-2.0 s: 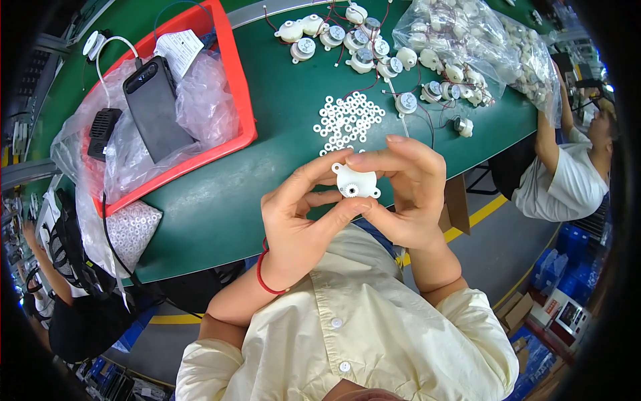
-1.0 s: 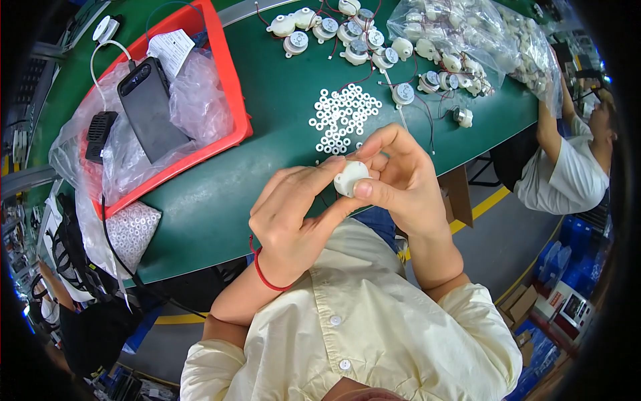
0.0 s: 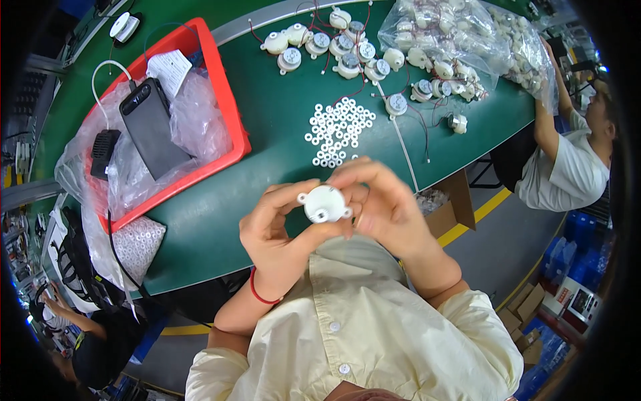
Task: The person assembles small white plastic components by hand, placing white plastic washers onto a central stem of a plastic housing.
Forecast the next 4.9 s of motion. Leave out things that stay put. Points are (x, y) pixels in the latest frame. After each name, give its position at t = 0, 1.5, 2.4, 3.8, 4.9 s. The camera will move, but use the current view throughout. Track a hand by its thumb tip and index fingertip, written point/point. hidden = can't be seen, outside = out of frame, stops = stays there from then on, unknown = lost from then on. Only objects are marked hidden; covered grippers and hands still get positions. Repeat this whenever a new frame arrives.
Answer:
white round motor housing with wires: (324, 205) (321, 62) stops
white round motor housing with wires: (378, 69) (378, 69) (378, 69) (388, 74) (373, 160)
small white plastic washer: (355, 157) (355, 160) (357, 193) hidden hidden
left hand: (344, 227)/(312, 184) (294, 190)/(302, 180) (350, 201)/(349, 184) (330, 186)/(335, 172) (378, 162)/(353, 150)
right hand: (345, 223)/(334, 177) (365, 159)/(366, 147) (372, 178)/(361, 193) (394, 80)/(396, 62) (395, 142)/(361, 130)

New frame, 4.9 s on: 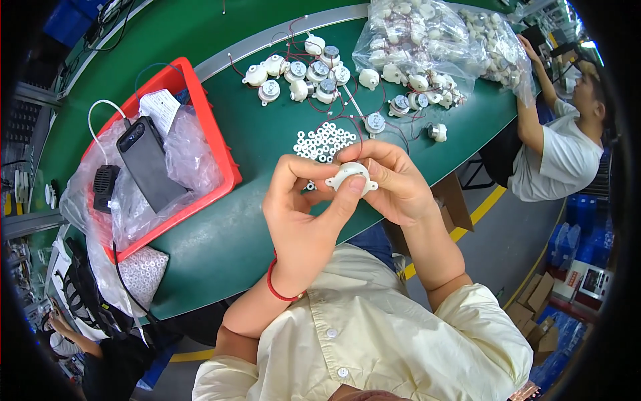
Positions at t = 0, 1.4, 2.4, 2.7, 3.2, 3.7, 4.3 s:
white round motor housing with wires: (299, 90) (299, 90) (301, 90) (309, 118) (313, 170) (320, 172) (320, 198)
white round motor housing with wires: (352, 180) (341, 190) (265, 125) stops
small white plastic washer: hidden hidden hidden hidden hidden (323, 184) (327, 210)
left hand: (356, 182)/(332, 173) (333, 185)/(321, 186) (296, 182)/(295, 159) (287, 170)/(284, 144) (304, 180)/(296, 162) (314, 188)/(296, 162) (312, 211)/(306, 167)
right hand: (371, 161)/(340, 153) (358, 168)/(328, 166) (311, 103)/(306, 84) (311, 139)/(312, 105) (315, 192)/(317, 152) (322, 197)/(322, 153) (322, 221)/(318, 171)

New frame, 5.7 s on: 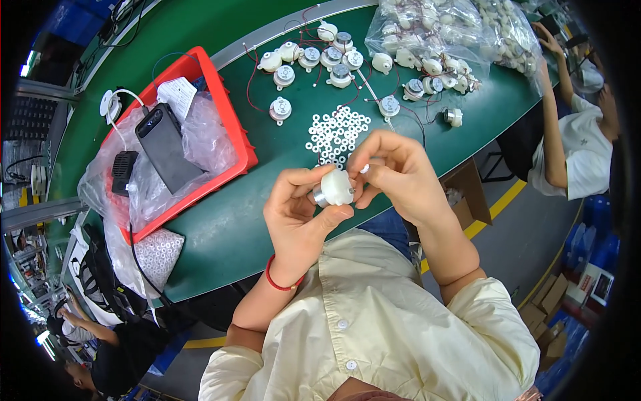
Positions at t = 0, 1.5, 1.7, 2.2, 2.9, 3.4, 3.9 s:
white round motor housing with wires: (335, 187) (305, 202) (303, 210) (355, 225) (373, 225) (376, 225) (371, 222)
small white plastic washer: (365, 169) hidden (360, 182) stops
left hand: (353, 212)/(323, 169) (314, 215)/(299, 182) (313, 227)/(295, 192) (363, 244)/(348, 202) (374, 239)/(366, 209) (372, 239)/(364, 211) (369, 235)/(357, 211)
right hand: (364, 169)/(351, 161) (369, 192)/(364, 179) (373, 197)/(366, 185) (370, 226)/(350, 211) (386, 228)/(379, 205) (396, 220)/(366, 217) (386, 213)/(365, 206)

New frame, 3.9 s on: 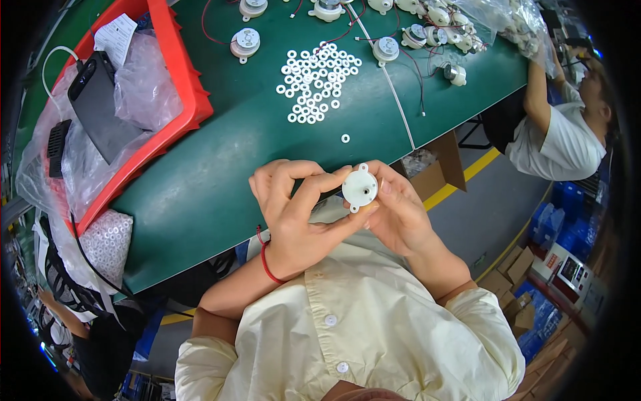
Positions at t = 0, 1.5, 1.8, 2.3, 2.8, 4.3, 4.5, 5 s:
white round motor housing with wires: (360, 187) (376, 133) (374, 133) (376, 134) (373, 133) (343, 212) (339, 214) (309, 97)
small white plastic washer: (346, 138) (346, 138) (346, 138) (346, 138) (346, 138) (335, 227) (329, 228) hidden
left hand: (355, 203)/(343, 174) (343, 182)/(348, 156) (342, 180)/(347, 154) (341, 181)/(346, 153) (341, 180)/(347, 153) (332, 222)/(324, 200) (333, 224)/(317, 200) (276, 162)/(285, 165)
right hand: (379, 177)/(352, 168) (379, 146)/(389, 121) (377, 146)/(389, 121) (379, 144)/(389, 122) (375, 145)/(385, 123) (353, 232)/(344, 187) (346, 239)/(343, 198) (308, 126)/(309, 88)

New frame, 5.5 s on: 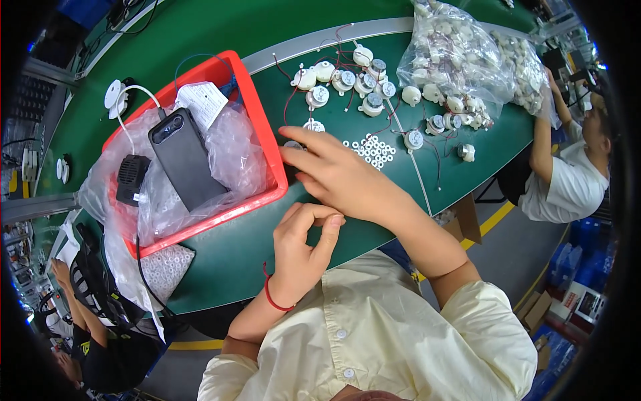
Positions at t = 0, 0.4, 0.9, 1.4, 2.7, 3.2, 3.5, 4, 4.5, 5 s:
white round motor housing with wires: (314, 127) (307, 140) stops
white round motor housing with wires: (372, 104) (372, 104) (373, 112) (398, 128) (378, 177) (311, 145) (283, 133) stops
white round motor housing with wires: (366, 84) (366, 84) (366, 84) (366, 84) (366, 84) (366, 84) (359, 101) (395, 157) (388, 196) (324, 99)
left hand: (334, 214)/(332, 216) (341, 183)/(339, 155) (338, 174)/(332, 145) (366, 176)/(361, 148) (359, 198)/(341, 186) (344, 191)/(348, 183) (346, 187)/(352, 180) (370, 183)/(357, 150) (376, 194)/(362, 181) (329, 182)/(339, 172)
right hand: (309, 173)/(287, 151) (328, 151)/(310, 127) (372, 121)/(373, 102) (415, 126)/(400, 106) (392, 175)/(377, 145) (286, 135)/(280, 122) (354, 102)/(356, 87) (413, 150)/(378, 124) (401, 192)/(369, 160) (328, 112)/(323, 92)

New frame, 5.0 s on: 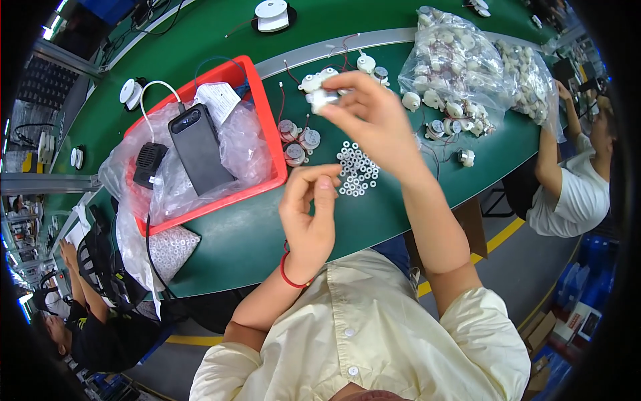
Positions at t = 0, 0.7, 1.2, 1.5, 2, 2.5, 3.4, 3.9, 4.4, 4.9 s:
white round motor housing with wires: (322, 100) (290, 103) stops
white round motor housing with wires: (322, 100) (322, 102) (358, 140) (350, 164) (358, 168) (342, 117) (313, 122) stops
white round motor housing with wires: (309, 83) (309, 83) (309, 83) (309, 83) (309, 83) (309, 83) (309, 81) (334, 111) (345, 165) (343, 110)
left hand: (325, 176)/(335, 167) (339, 180)/(347, 172) (336, 163)/(331, 135) (346, 159)/(341, 143) (340, 162)/(341, 157) (330, 152)/(326, 129) (349, 162)/(353, 152) (336, 162)/(327, 140) (346, 172)/(328, 143) (317, 153)/(315, 126)
right hand: (327, 113)/(324, 95) (328, 105)/(320, 92) (374, 133)/(348, 119) (370, 153)/(343, 139) (374, 158)/(340, 146) (352, 121)/(342, 109) (320, 91)/(319, 68) (340, 129)/(337, 97) (352, 188)/(342, 151) (349, 128)/(342, 101)

